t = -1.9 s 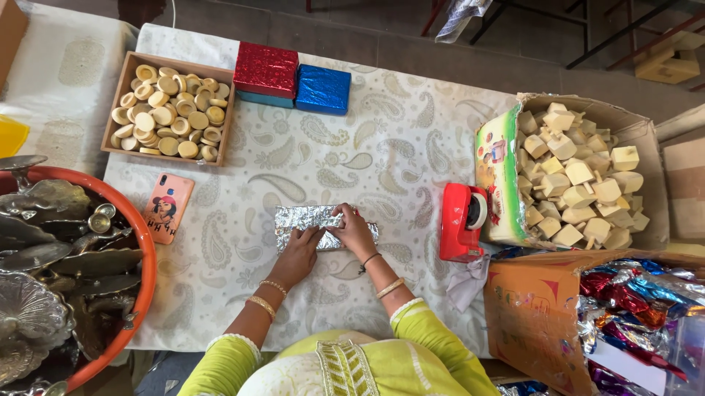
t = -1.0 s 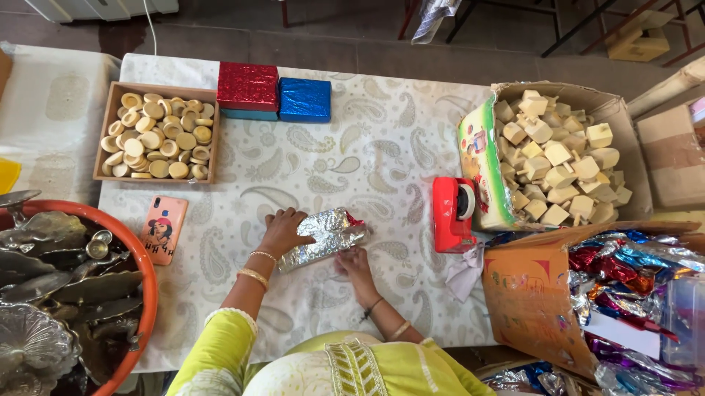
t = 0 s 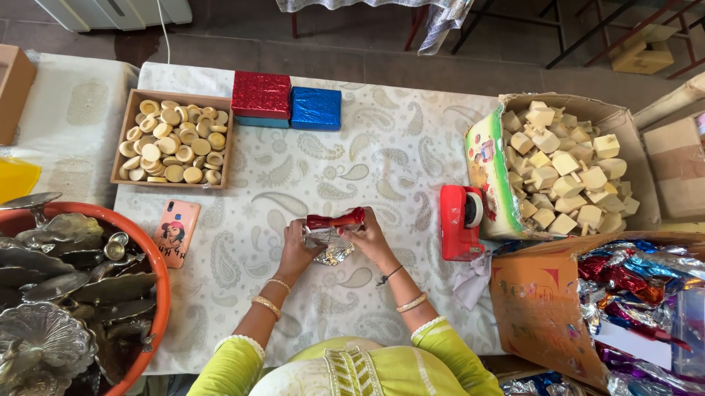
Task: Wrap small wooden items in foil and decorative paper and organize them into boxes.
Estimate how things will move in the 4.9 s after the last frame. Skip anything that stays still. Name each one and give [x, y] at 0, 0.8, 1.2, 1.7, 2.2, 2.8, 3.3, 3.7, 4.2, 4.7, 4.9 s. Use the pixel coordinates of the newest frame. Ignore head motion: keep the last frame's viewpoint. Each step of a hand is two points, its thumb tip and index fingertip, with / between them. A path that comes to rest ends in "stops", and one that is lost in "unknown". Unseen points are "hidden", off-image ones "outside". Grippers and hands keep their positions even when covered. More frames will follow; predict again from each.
left hand: [325, 248]/[311, 223] [329, 232]/[317, 212] [330, 231]/[314, 208] [327, 229]/[318, 218] [326, 231]/[323, 222] [328, 231]/[329, 215] [324, 235]/[310, 205] [309, 235]/[301, 227] [312, 238]/[311, 230] [307, 242]/[314, 231] [309, 232]/[308, 222]
right hand: [340, 231]/[348, 215] [339, 227]/[346, 214] [343, 223]/[351, 204] [349, 218]/[357, 213] [344, 224]/[357, 215] [342, 227]/[345, 213] [335, 233]/[332, 222] [332, 233]/[329, 227] [330, 234]/[325, 224] [333, 231]/[336, 218] [333, 229]/[335, 208]

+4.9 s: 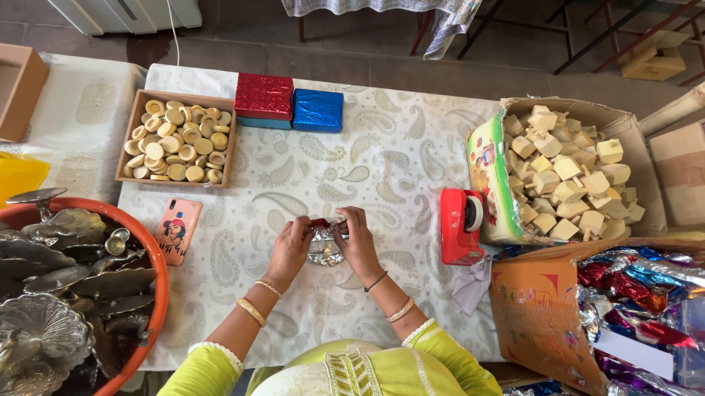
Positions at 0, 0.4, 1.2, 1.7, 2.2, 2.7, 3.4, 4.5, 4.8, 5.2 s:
right hand: [336, 232]/[337, 210] [336, 231]/[334, 207] [341, 223]/[337, 217] [338, 230]/[337, 213] [342, 224]/[337, 213] [340, 223]/[336, 210] [337, 222]/[332, 212] [333, 229]/[333, 213] [334, 231]/[332, 224] [339, 235]/[336, 228]

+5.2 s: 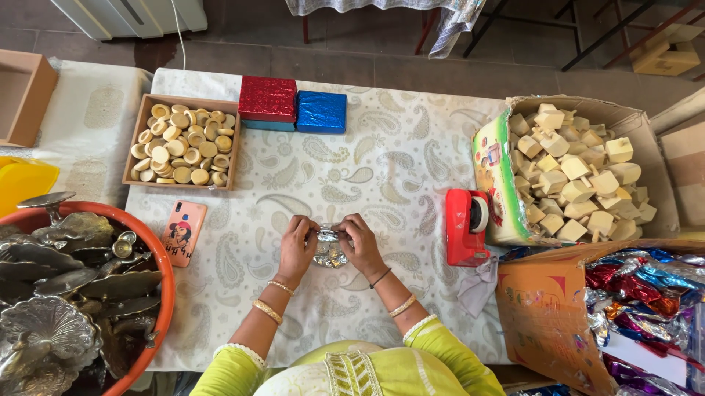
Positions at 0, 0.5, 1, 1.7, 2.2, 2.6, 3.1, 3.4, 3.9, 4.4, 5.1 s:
left hand: [313, 232]/[315, 228] [307, 237]/[312, 233] [321, 254]/[332, 233] [314, 253]/[332, 234] [311, 250]/[327, 232] [312, 248]/[326, 232] [311, 247]/[326, 231] [310, 248]/[324, 231] [311, 251]/[325, 234] stops
right hand: [341, 237]/[337, 229] [338, 244]/[334, 234] [340, 248]/[338, 239] [354, 241]/[354, 234] [460, 242]/[466, 236] [478, 241]/[481, 241] [482, 247]/[482, 244] [471, 257]/[477, 256] [450, 269]/[450, 272] [333, 236]/[340, 234] [331, 238]/[335, 224]

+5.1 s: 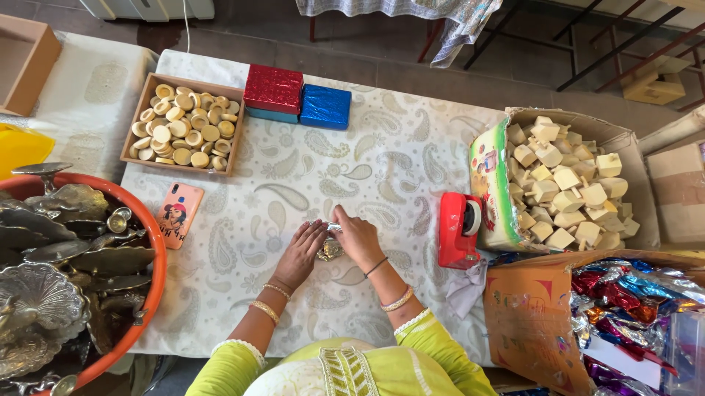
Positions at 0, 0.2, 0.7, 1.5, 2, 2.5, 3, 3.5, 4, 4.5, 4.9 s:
small box wrapped in silver foil with red lining: [329, 240] [334, 238] [336, 237] [348, 231] [345, 223] [342, 227] [343, 227] [340, 226] [341, 225] stops
left hand: [314, 247]/[327, 230] [314, 247]/[329, 228] [317, 245]/[324, 227] [335, 228]/[327, 205] [323, 242]/[316, 219] [332, 239]/[329, 214] [332, 228]/[331, 221] [334, 221]/[330, 218] [340, 224]/[335, 205] stops
right hand: [332, 231]/[338, 218] [338, 233]/[347, 219] [343, 235]/[354, 218] [338, 274]/[330, 274] [350, 236]/[359, 214] [349, 239]/[355, 210] [354, 227]/[355, 218] [341, 223]/[350, 216] [346, 221]/[349, 215] [369, 215]/[373, 207] [363, 219]/[369, 207]

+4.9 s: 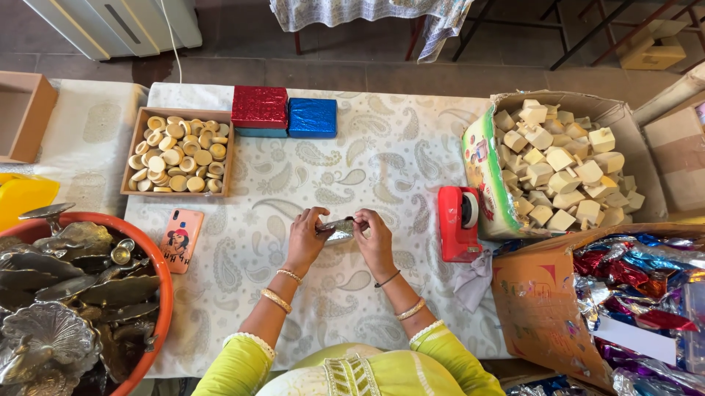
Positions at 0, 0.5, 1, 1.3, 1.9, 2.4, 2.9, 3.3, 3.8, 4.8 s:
right hand: [354, 224]/[359, 212] [350, 230]/[354, 219] [347, 230]/[354, 219] [353, 236]/[363, 222] outside outside [551, 382]/[555, 381] [516, 368]/[528, 368] [537, 394]/[544, 395] [340, 227]/[344, 214]

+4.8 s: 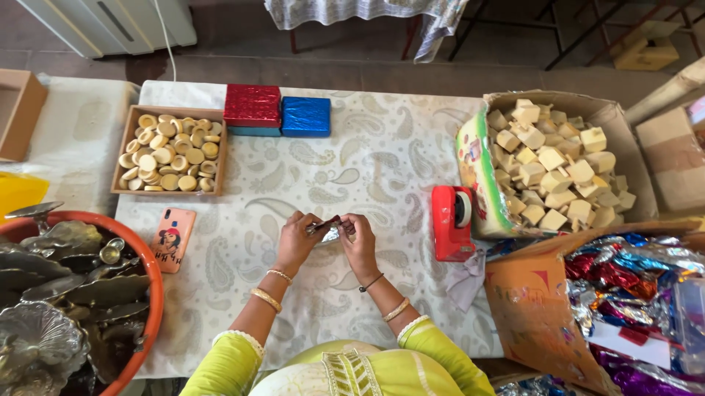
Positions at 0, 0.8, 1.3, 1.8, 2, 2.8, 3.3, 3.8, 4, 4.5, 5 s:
left hand: [325, 229]/[320, 221] [313, 219]/[310, 214] [309, 233]/[299, 233] [310, 229]/[299, 229] [310, 238]/[300, 234] [309, 248]/[315, 231] [324, 253]/[333, 223] [325, 253]/[333, 226] [325, 253]/[334, 225] [327, 253]/[331, 228] [306, 223]/[306, 211]
right hand: [338, 228]/[343, 215] [321, 241]/[321, 230] [321, 239]/[317, 225] [324, 240]/[319, 230] [325, 241]/[318, 229] [331, 236]/[323, 224] [344, 223]/[344, 214] [332, 214]/[331, 209] [345, 206]/[345, 205] [340, 219]/[339, 204] [338, 217]/[333, 207]

